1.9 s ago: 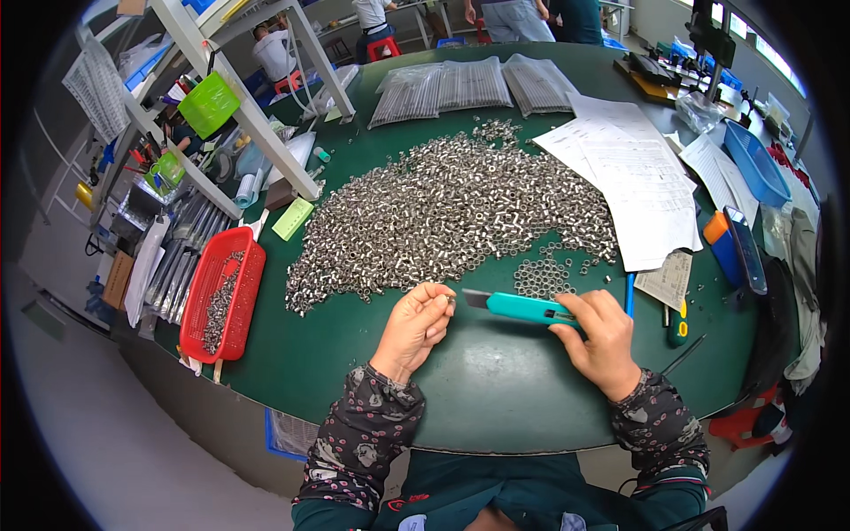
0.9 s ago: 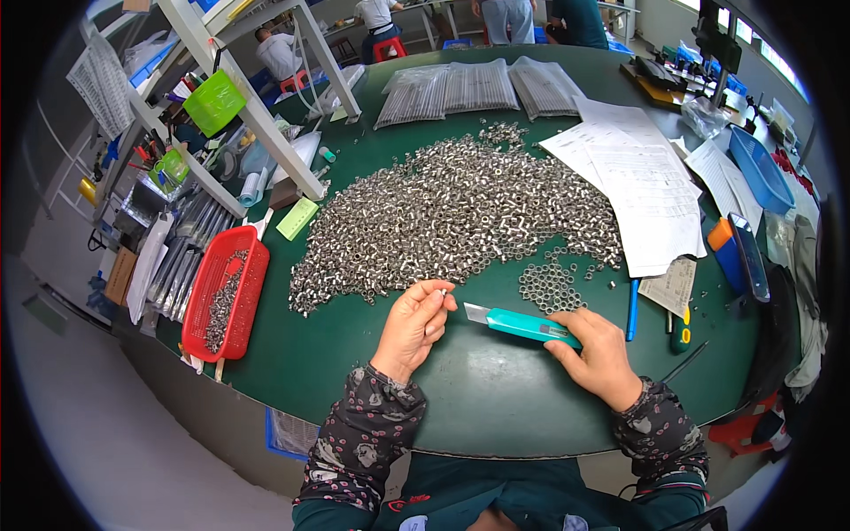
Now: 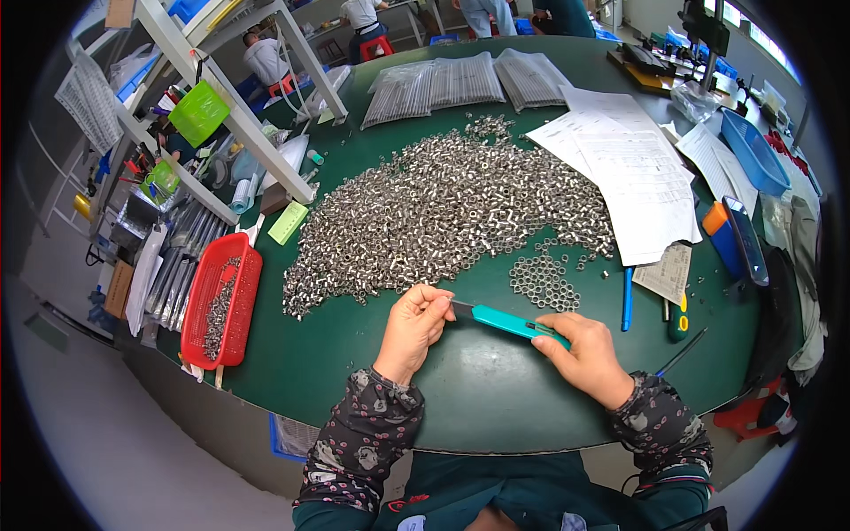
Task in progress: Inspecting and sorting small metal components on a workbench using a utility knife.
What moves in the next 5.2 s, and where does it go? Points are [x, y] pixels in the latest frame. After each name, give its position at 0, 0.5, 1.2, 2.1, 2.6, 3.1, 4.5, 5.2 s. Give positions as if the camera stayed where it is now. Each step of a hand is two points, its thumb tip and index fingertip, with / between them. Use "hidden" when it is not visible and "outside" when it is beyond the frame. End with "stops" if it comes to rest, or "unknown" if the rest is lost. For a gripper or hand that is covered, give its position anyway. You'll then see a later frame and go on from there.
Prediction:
teal utility knife: [514, 324] [521, 311] [514, 325] [558, 266] [551, 272] [520, 312] [513, 325] [513, 324]
small metal ring: hidden hidden hidden hidden [502, 284] [440, 292] [446, 304] [448, 305]
left hand: [441, 296]/[447, 296] [432, 292]/[442, 293] [441, 297]/[444, 288] [490, 293]/[485, 286] [500, 290]/[496, 279] [431, 293]/[437, 284] [441, 297]/[448, 297] [440, 296]/[448, 302]
right hand: [536, 344]/[540, 325] [542, 335]/[548, 311] [537, 343]/[540, 324] [574, 300]/[580, 280] [568, 303]/[574, 282] [543, 335]/[546, 312] [539, 343]/[541, 322] [540, 341]/[544, 319]

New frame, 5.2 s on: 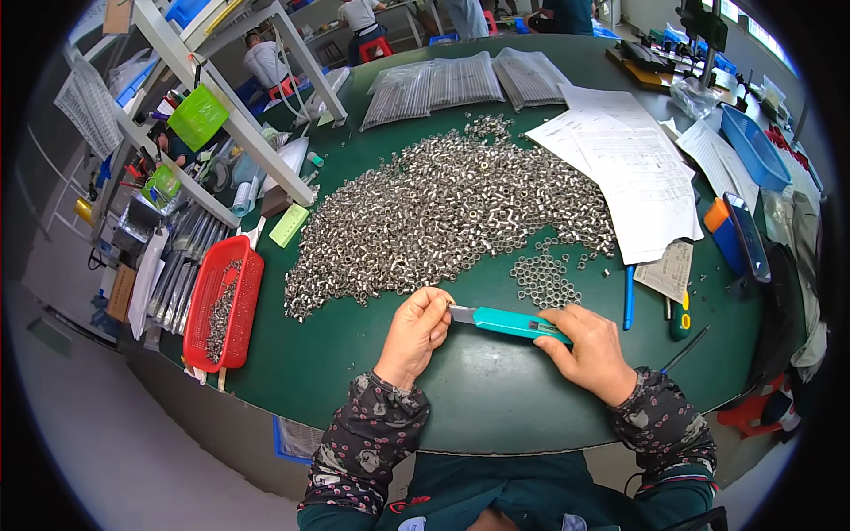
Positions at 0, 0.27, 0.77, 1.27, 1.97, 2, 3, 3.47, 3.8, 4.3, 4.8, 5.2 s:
small metal ring: [449, 305] [449, 305] [449, 310] [445, 316] [452, 332] [453, 333] [448, 303] [449, 306] [451, 305] [430, 288] [438, 292] [446, 298]
left hand: [441, 296]/[449, 302] [441, 296]/[449, 305] [442, 295]/[447, 307] [440, 295]/[443, 318] [455, 315]/[438, 337] [455, 316]/[439, 338] [439, 302]/[443, 294] [445, 305]/[448, 299] [444, 305]/[450, 299] [422, 287]/[434, 287] [433, 293]/[443, 281] [439, 297]/[448, 287]

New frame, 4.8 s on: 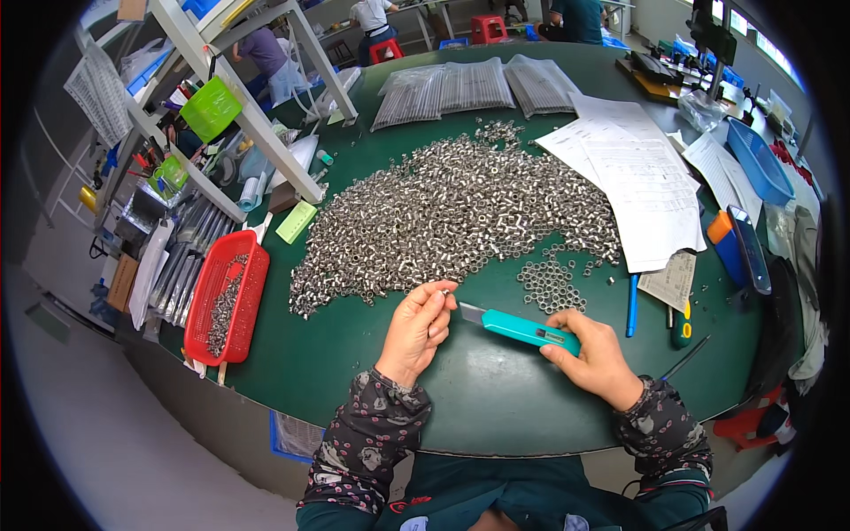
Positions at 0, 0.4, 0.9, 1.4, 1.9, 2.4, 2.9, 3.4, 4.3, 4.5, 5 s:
teal utility knife: [523, 329] [520, 333] [521, 329] [522, 330] [536, 308] [522, 329] [521, 330] [522, 331] [523, 329] [522, 332] [536, 311]
small metal ring: [445, 293] [453, 300] [458, 302] [455, 299] [448, 298] [457, 303] stops
left hand: [440, 295]/[451, 283] [446, 298]/[455, 289] [453, 303]/[458, 299] [448, 299]/[452, 296] [445, 297]/[451, 296] [449, 300]/[451, 291] [453, 303]/[454, 294] [457, 308]/[457, 300] [449, 299]/[451, 292] stops
right hand: [547, 348]/[553, 327] [542, 352]/[549, 334] [543, 350]/[551, 330] [543, 350]/[549, 332] [554, 337]/[565, 314] [544, 348]/[551, 329] [544, 349]/[550, 332] [544, 352]/[551, 336] [544, 351]/[550, 332] [544, 351]/[548, 334] [553, 338]/[565, 316]

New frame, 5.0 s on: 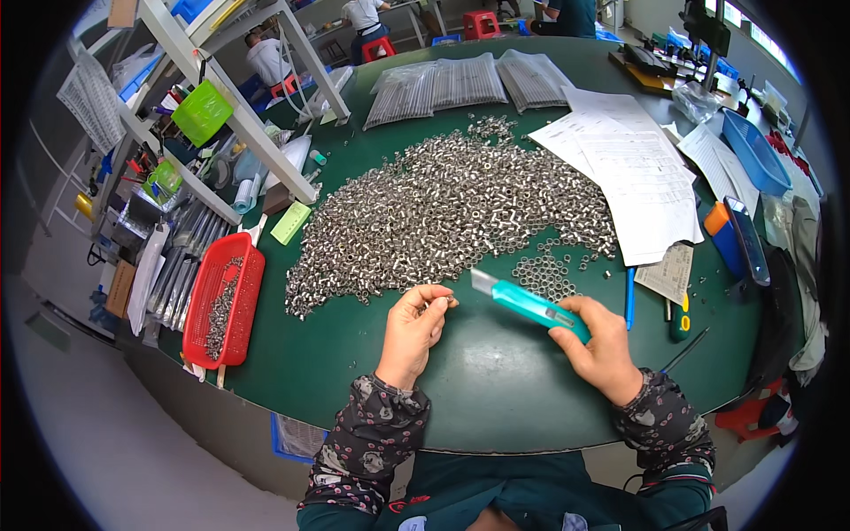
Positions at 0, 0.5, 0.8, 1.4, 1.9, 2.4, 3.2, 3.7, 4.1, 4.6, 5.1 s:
teal utility knife: [531, 307] [518, 327] [539, 297] [536, 298] [566, 266] [559, 271] [520, 322] [516, 329] stops
left hand: [445, 299]/[448, 291] [447, 301]/[451, 292] [446, 300]/[451, 293] [437, 293]/[447, 286] [495, 271]/[500, 280] [501, 275]/[492, 267] [438, 296]/[447, 287] [445, 299]/[450, 291] [445, 300]/[452, 295] [442, 302]/[450, 298] unknown
right hand: [550, 334]/[562, 311] [541, 346]/[547, 329] [559, 322]/[572, 300] [561, 325]/[568, 302] [579, 300]/[592, 275] [574, 301]/[586, 277] [544, 342]/[546, 321] [542, 346]/[542, 328] [541, 348]/[539, 333] [542, 344]/[543, 326] [542, 340]/[545, 322]

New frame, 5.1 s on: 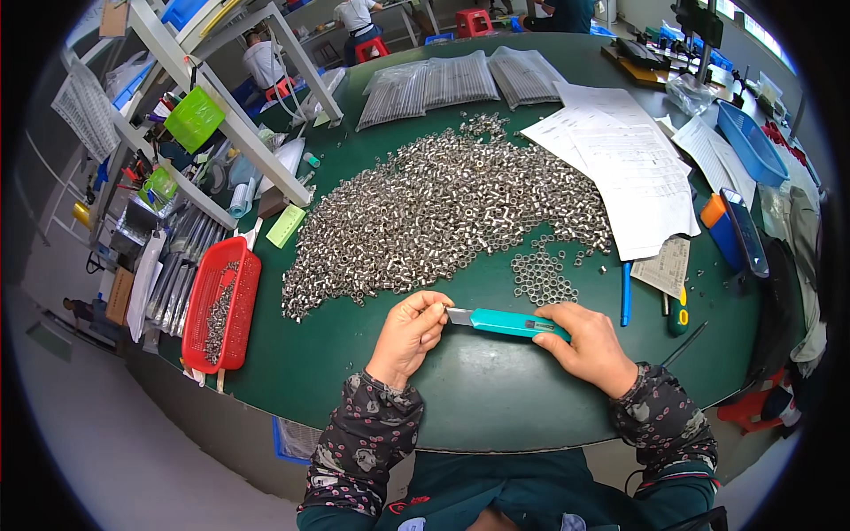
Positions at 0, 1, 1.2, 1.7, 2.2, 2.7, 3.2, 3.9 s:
small metal ring: [445, 307] [446, 308] [446, 308] [446, 312] [443, 318] [442, 333] [451, 345] [443, 312]

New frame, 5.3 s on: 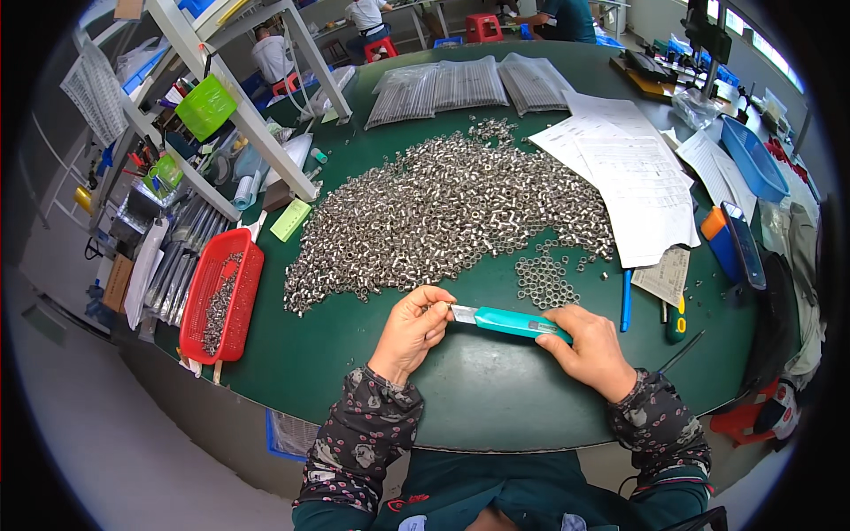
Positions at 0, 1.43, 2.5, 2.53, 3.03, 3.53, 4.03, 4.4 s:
small metal ring: [449, 307] [438, 293] [442, 294] [441, 294] [450, 301] [444, 296] [447, 297] [450, 301]
left hand: [441, 304]/[447, 298] [429, 289]/[442, 285] [435, 293]/[443, 295] [434, 293]/[442, 294] [444, 299]/[451, 299] [440, 295]/[446, 285] [442, 298]/[446, 289] [445, 300]/[448, 291]

